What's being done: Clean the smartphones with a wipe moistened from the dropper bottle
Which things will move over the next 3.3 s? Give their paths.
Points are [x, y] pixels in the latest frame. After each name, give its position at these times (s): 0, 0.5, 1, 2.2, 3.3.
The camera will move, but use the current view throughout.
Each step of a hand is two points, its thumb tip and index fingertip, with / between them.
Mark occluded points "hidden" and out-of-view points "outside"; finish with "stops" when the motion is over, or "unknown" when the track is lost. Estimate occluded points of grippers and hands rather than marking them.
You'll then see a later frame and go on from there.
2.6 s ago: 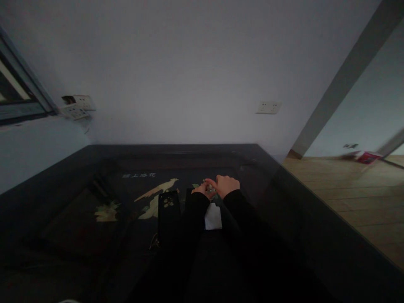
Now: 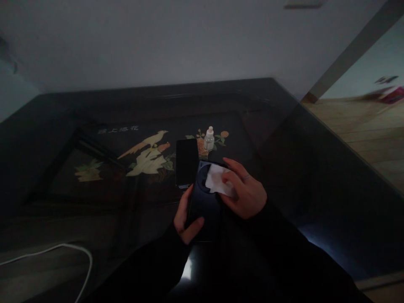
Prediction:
black phone case with round camera cutout: [205, 202] [207, 205] [209, 206] [210, 210] [208, 207]
white wipe: [219, 180] [223, 180] [228, 179] [231, 172] [226, 171]
left hand: [202, 215]/[194, 185] [205, 216]/[196, 187] [206, 218]/[199, 187] [208, 220]/[203, 188] [206, 217]/[200, 186]
right hand: [222, 191]/[223, 184] [230, 191]/[231, 184] [234, 189]/[230, 177] [233, 177]/[229, 173] [229, 181]/[233, 184]

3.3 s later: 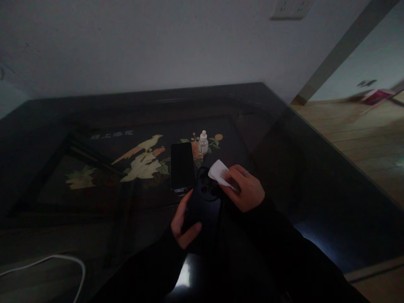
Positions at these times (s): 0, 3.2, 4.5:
white wipe: [220, 173] [202, 198] [207, 228]
right hand: [223, 183]/[227, 185] [209, 203]/[202, 199] [202, 228]/[207, 235]

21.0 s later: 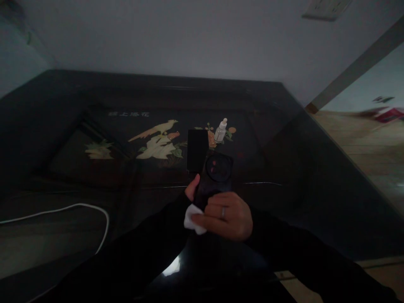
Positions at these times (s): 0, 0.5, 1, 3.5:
white wipe: [194, 219] [208, 200] [221, 192] [247, 162]
right hand: [202, 206]/[198, 205] [212, 206]/[208, 204] [225, 201]/[219, 199] [241, 177]/[234, 175]

